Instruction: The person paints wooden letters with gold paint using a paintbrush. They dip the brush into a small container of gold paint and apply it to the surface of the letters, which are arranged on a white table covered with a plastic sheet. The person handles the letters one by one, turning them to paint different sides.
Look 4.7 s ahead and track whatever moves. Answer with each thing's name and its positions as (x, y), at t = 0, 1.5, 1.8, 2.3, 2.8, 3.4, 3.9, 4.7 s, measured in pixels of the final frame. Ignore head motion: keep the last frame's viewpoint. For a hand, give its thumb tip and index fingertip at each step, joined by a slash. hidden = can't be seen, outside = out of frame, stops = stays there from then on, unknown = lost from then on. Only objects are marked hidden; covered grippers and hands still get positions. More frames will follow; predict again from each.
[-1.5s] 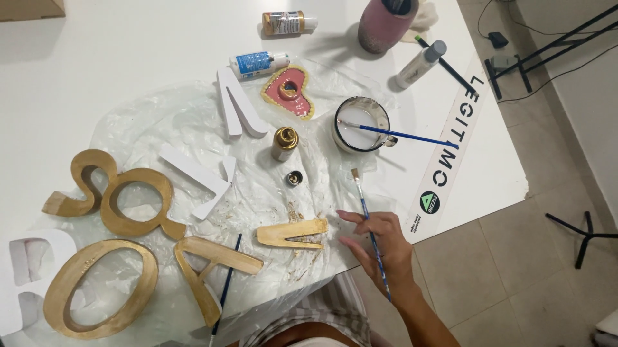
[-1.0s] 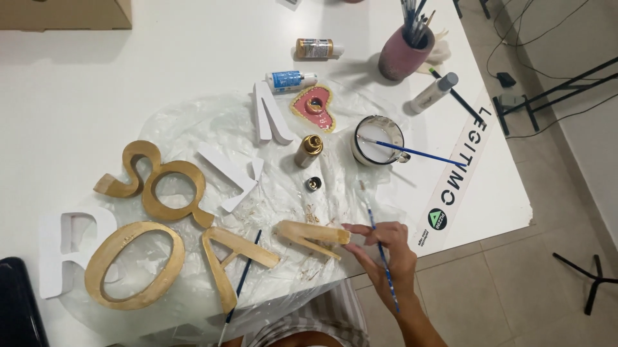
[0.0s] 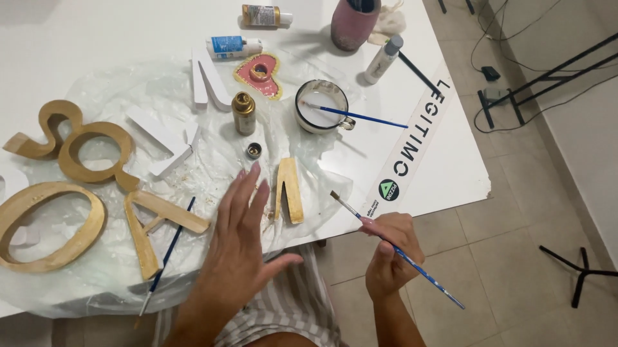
gold wooden letter V: (288, 189) (288, 189) (288, 189) (288, 189) (288, 189) (288, 189) (288, 189) (257, 194)
blue paintbrush with paint-speckled handle: (397, 250) (336, 213) (345, 243) (322, 204) (342, 231) (382, 234) (338, 249) (315, 255)
left hand: (305, 263)/(269, 186) (311, 261)/(316, 237) (312, 262)/(314, 235) (309, 261)/(313, 237) (314, 262)/(314, 234) (311, 238)/(266, 223) (295, 250)/(277, 247) (267, 224)/(257, 225)
right hand: (385, 241)/(367, 226) (309, 203)/(306, 201) (318, 231)/(313, 228) (297, 192)/(296, 190) (316, 224)/(312, 222) (375, 227)/(368, 216) (329, 252)/(320, 234) (302, 261)/(297, 243)

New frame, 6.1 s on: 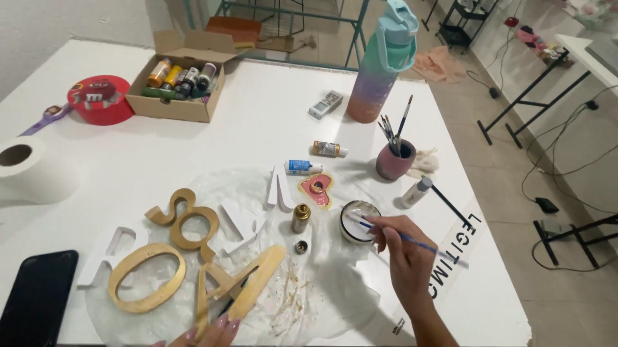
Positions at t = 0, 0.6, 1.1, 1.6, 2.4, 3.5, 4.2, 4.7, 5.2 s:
blue paintbrush with paint-speckled handle: (408, 239) (341, 196) (338, 195) (346, 237) (311, 256) (293, 266) (304, 261) (302, 281) (305, 291)
right hand: (390, 225)/(370, 220) (326, 192)/(323, 201) (325, 191)/(321, 200) (341, 235)/(325, 233) (291, 256)/(289, 257) (269, 268)/(265, 266) (278, 260)/(276, 259) (269, 277)/(262, 272) (274, 287)/(273, 279)

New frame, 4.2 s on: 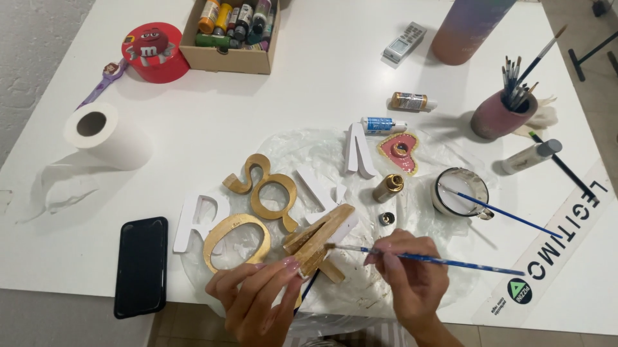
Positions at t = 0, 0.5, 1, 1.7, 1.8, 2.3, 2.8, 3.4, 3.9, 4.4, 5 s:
blue paintbrush with paint-speckled handle: (423, 258) (422, 282) (431, 297) (408, 302) (436, 256) (439, 289) (430, 295) (430, 289) (433, 284) (419, 300) (423, 319)
left hand: (299, 269)/(292, 271) (302, 273)/(292, 271) (299, 273)/(287, 269) (300, 284)/(289, 283) (299, 285)/(287, 281) (295, 285)/(282, 277) (292, 283)/(283, 281) (292, 279)/(279, 276) (297, 273)/(282, 269) stops
right hand: (388, 253)/(386, 253) (379, 272)/(372, 268) (388, 286)/(391, 280) (382, 295)/(371, 302) (403, 256)/(398, 252) (394, 276)/(383, 279) (384, 279)/(377, 283) (392, 262)/(389, 258) (397, 255)/(397, 250) (385, 263)/(385, 265) (378, 292)/(374, 293)

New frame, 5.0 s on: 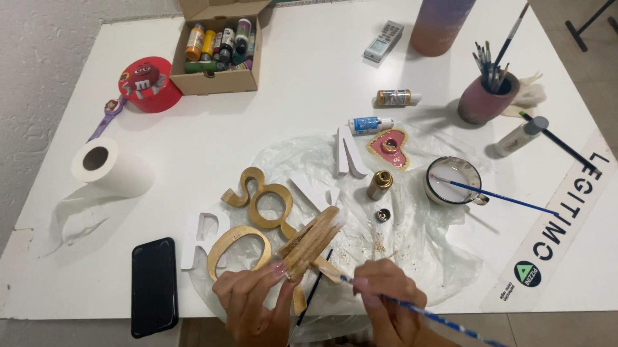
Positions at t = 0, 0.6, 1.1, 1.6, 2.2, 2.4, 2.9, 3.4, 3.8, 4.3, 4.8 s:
blue paintbrush with paint-speckled handle: (410, 307) (390, 306) (390, 297) (386, 312) (322, 310) (326, 310) (398, 283) (401, 299) (395, 316) (437, 236) (445, 223)
left hand: (295, 274)/(279, 272) (295, 273)/(283, 275) (297, 271)/(283, 274) (299, 272)/(286, 276) (299, 271)/(290, 278) (296, 271)/(288, 277) (296, 280)/(289, 281) (295, 279)/(280, 276) (291, 276)/(275, 274) (298, 239)/(315, 234) (288, 277)/(269, 273)
right hand: (366, 286)/(361, 287) (346, 293)/(340, 288) (350, 288)/(338, 286) (348, 297)/(340, 297) (325, 314)/(329, 323) (331, 323)/(334, 323) (365, 278)/(353, 276) (362, 286)/(354, 289) (357, 297)/(348, 300) (406, 238)/(400, 237) (410, 232)/(403, 230)

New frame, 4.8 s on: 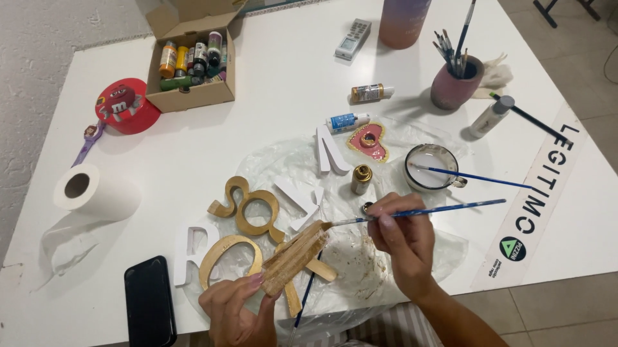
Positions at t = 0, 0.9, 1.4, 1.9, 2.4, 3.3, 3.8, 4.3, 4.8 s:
gold wooden letter V: (294, 257) (286, 269) (280, 270) (275, 271) (277, 266) (277, 267) (272, 273) (267, 277) (269, 279)
blue paintbrush with paint-speckled handle: (413, 213) (370, 221) (363, 223) (457, 190) (426, 176) (418, 183) (385, 224) (377, 231) (366, 219)
left hand: (278, 284)/(257, 282) (263, 286)/(245, 283) (253, 288)/(240, 279) (254, 291)/(234, 283) (260, 284)/(239, 279) (260, 286)/(238, 280) (243, 284)/(240, 274) (239, 288)/(235, 276) (242, 287)/(241, 272)
right hand: (382, 225)/(375, 225) (369, 221)/(364, 227) (363, 225)/(358, 229) (432, 187)/(410, 184) (396, 171)/(389, 178) (401, 178)/(388, 180) (374, 233)/(364, 234) (365, 240)/(353, 245) (354, 230)/(343, 236)

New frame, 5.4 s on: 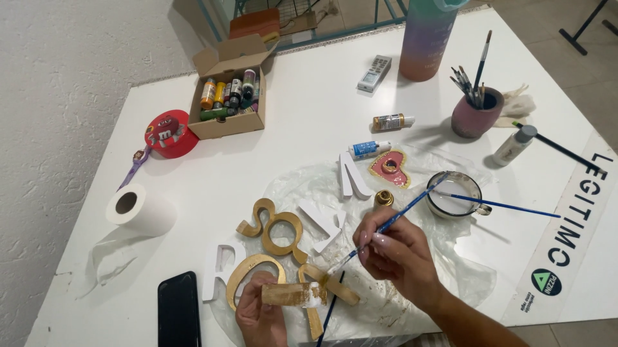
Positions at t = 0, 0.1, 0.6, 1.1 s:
blue paintbrush with paint-speckled handle: (384, 227) (388, 235) (385, 231) (392, 249)
right hand: (373, 242)/(364, 248) (376, 242)/(366, 249) (373, 238)/(363, 244) (382, 251)/(375, 252)

